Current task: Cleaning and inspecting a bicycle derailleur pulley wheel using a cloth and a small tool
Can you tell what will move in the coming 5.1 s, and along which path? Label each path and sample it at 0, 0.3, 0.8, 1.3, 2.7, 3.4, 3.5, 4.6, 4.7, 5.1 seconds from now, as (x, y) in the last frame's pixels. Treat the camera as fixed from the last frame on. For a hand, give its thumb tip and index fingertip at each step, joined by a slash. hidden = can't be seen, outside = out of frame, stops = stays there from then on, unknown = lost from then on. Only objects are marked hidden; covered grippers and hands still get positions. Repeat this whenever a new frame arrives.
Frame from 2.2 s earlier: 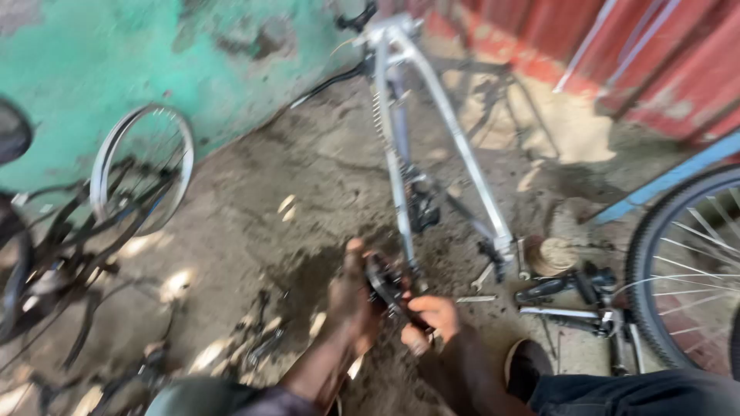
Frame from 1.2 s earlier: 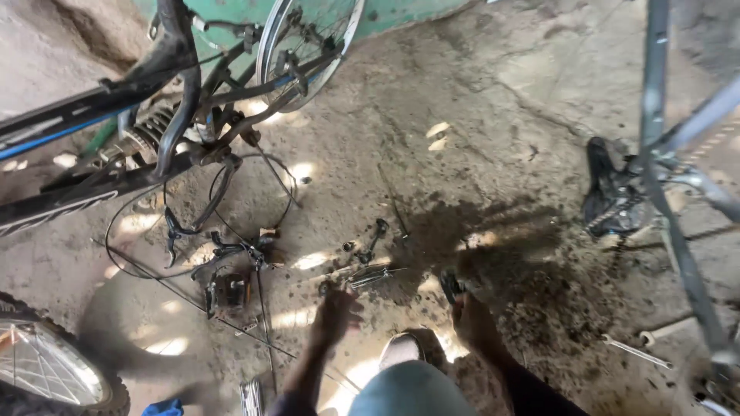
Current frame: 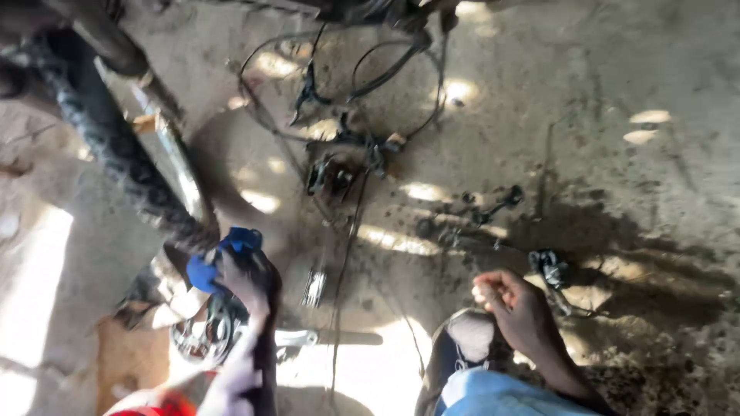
blue cloth: (222, 259) (475, 226) (545, 258) (531, 290) (604, 339) outside outside outside outside hidden
small toothed pulley wheel: (425, 229) (425, 229) (425, 229) (425, 229) (425, 203) outside outside hidden hidden outside
left hand: (252, 256)/(251, 248) (379, 285)/(386, 272) (520, 282)/(513, 251) (524, 257)/(533, 263) (421, 199)/(421, 202) (712, 244)/(723, 253) outside unknown
right hand: (483, 291)/(478, 286) (549, 255)/(502, 237) (544, 280)/(531, 286) (616, 281)/(603, 256) (589, 345)/(585, 318) (705, 371)/(714, 347) outside outside outside unknown

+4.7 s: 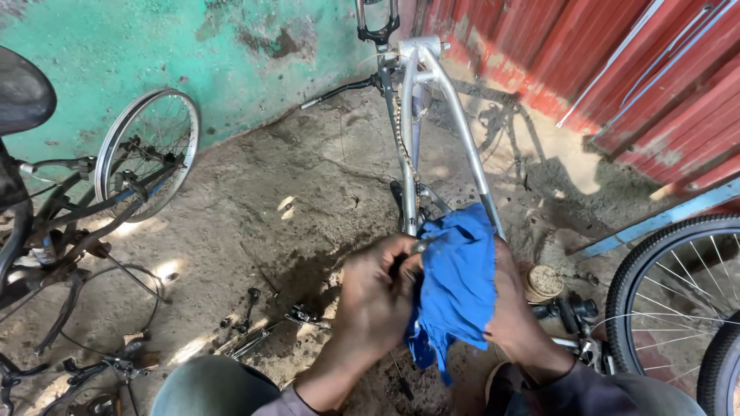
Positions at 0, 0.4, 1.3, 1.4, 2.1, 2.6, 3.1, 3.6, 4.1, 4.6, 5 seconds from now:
blue cloth: (453, 283) (445, 281) (458, 267) (460, 274) (470, 272) (443, 279) (446, 285) (447, 284) (461, 264) (450, 282) (457, 274)
small toothed pulley wheel: (420, 246) (411, 246) (426, 232) (430, 235) (439, 242) hidden hidden hidden (426, 239) (430, 241) (421, 238)
left hand: (415, 265)/(424, 281) (404, 271)/(415, 280) (414, 244)/(421, 251) (425, 247)/(429, 247) (436, 266)/(446, 254) (415, 275)/(437, 255) (426, 274)/(438, 274) (428, 284)/(443, 260) (421, 251)/(423, 263) (424, 250)/(422, 264) (413, 244)/(418, 245)
right hand: (447, 250)/(444, 241) (438, 261)/(434, 249) (455, 235)/(482, 268) (457, 242)/(486, 272) (471, 243)/(460, 242) (417, 281)/(419, 249) (436, 258)/(435, 263) (443, 253)/(440, 252) (459, 242)/(468, 232) (436, 264)/(435, 253) (456, 246)/(451, 225)

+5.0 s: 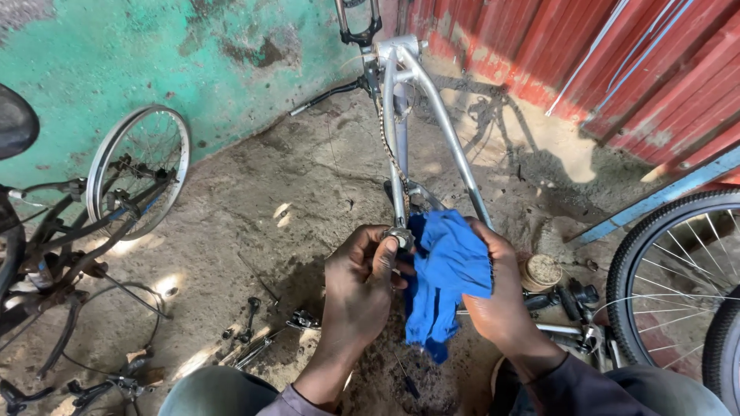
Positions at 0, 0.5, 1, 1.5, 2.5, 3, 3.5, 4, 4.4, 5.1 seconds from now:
blue cloth: (446, 273) (460, 278) (461, 267) (461, 284) (439, 282) (445, 280) (445, 266) (435, 270) (450, 269) (447, 274)
small toothed pulley wheel: (399, 239) (412, 240) (425, 241) (419, 246) (407, 256) (408, 241) (414, 236) (411, 242) (411, 236) (426, 232)
left hand: (400, 245)/(406, 246) (445, 268)/(450, 250) (427, 249)/(429, 268) (426, 266)/(435, 274) (418, 262)/(422, 284) (414, 251)/(425, 257) (409, 248)/(426, 235) (410, 250)/(422, 231) (405, 245)/(420, 228) (417, 253)/(423, 226)
right hand: (444, 245)/(438, 224) (462, 244)/(483, 265) (455, 257)/(448, 224) (442, 260)/(458, 259) (425, 287)/(414, 264) (440, 261)/(446, 270) (428, 269)/(448, 222) (427, 265)/(430, 239) (448, 246)/(451, 239) (442, 251)/(463, 262)

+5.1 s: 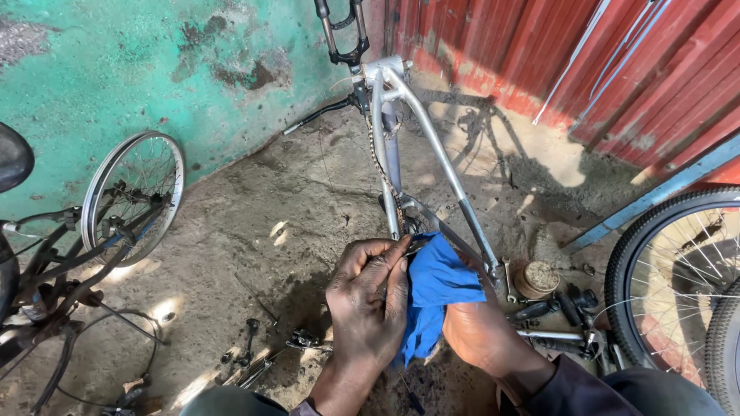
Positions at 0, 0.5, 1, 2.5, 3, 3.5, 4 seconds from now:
blue cloth: (436, 287) (435, 296) (428, 293) (430, 260) (434, 301) (443, 304) (452, 315)
left hand: (404, 267)/(409, 240) (396, 257)/(405, 247) (385, 259)/(391, 239) (407, 255)/(421, 254) (411, 260)/(422, 244) (422, 273)/(437, 254) (422, 295)/(406, 263)
right hand: (430, 264)/(451, 275) (430, 262)/(438, 265) (427, 273)/(436, 263) (435, 268)/(427, 245) (419, 265)/(422, 225) (442, 269)/(416, 235) (443, 272)/(415, 270)

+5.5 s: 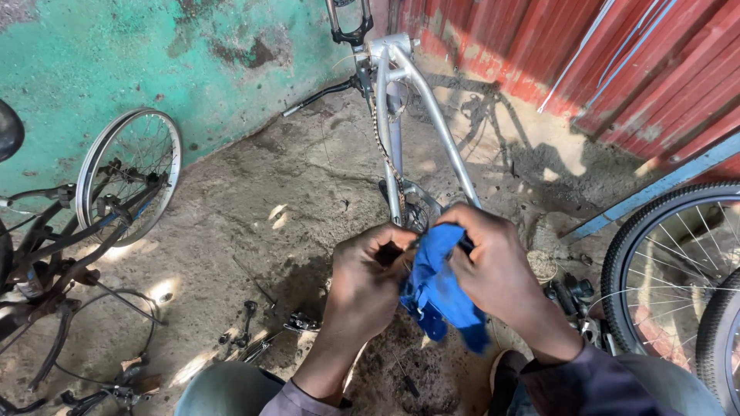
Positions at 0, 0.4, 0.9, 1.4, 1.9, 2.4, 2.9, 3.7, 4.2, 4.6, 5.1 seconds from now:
blue cloth: (439, 283) (428, 277) (432, 273) (436, 283) (431, 284) (420, 302) (421, 296) (381, 301) (326, 275) (327, 271) (344, 259)
small toothed pulley wheel: (414, 244) (407, 230) (411, 228) (416, 226) (420, 219) (411, 222) (414, 223) (353, 253) (299, 220) (295, 224) (318, 224)
thin metal pick: hidden hidden hidden hidden hidden hidden hidden hidden (396, 362) (372, 363) (396, 331)
left hand: (418, 253)/(427, 256) (407, 243)/(405, 231) (413, 242)/(415, 236) (411, 244)/(412, 223) (412, 242)/(410, 220) (401, 234)/(399, 222) (406, 232)/(402, 209) (342, 262)/(342, 252) (290, 228)/(293, 224) (288, 236)/(295, 224) (311, 235)/(319, 221)
right hand: (443, 246)/(439, 241) (426, 258)/(434, 226) (428, 243)/(427, 230) (429, 267)/(427, 229) (425, 253)/(433, 217) (427, 253)/(420, 229) (451, 235)/(421, 225) (401, 310)/(380, 283) (402, 381)/(415, 370) (395, 390)/(391, 374) (354, 321)/(350, 312)

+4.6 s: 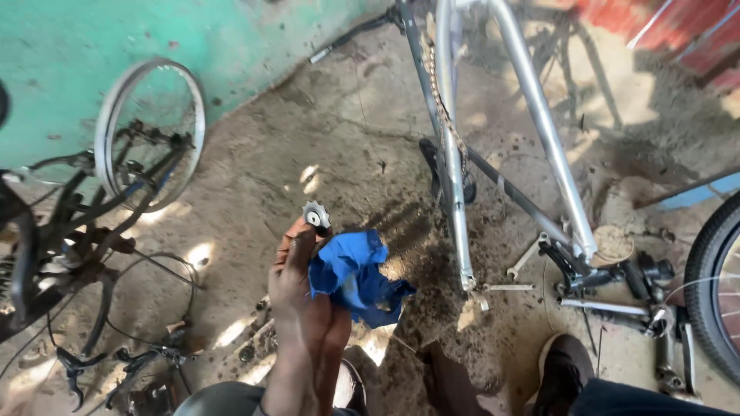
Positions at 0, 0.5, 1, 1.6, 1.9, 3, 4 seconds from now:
blue cloth: (356, 275) (377, 254) (380, 296) (418, 337) (422, 335) (400, 368) (417, 358)
small toothed pulley wheel: (316, 217) (345, 213) (351, 242) (394, 282) (395, 278) (435, 300) (443, 287)
thin metal pick: (406, 344) (436, 327) (510, 283) (417, 300) (424, 299) hidden (522, 289)
left hand: (308, 233)/(317, 216) (336, 227)/(346, 208) (339, 243)/(349, 244) (379, 282)/(390, 280) (375, 284)/(388, 282) (414, 307)/(424, 297) (421, 301)/(430, 293)
right hand: (430, 374)/(426, 356) (390, 340)/(386, 327) (564, 321)/(525, 315) (456, 341)/(439, 333) (463, 335)/(442, 330) (446, 305)/(459, 319) (460, 289)/(440, 277)

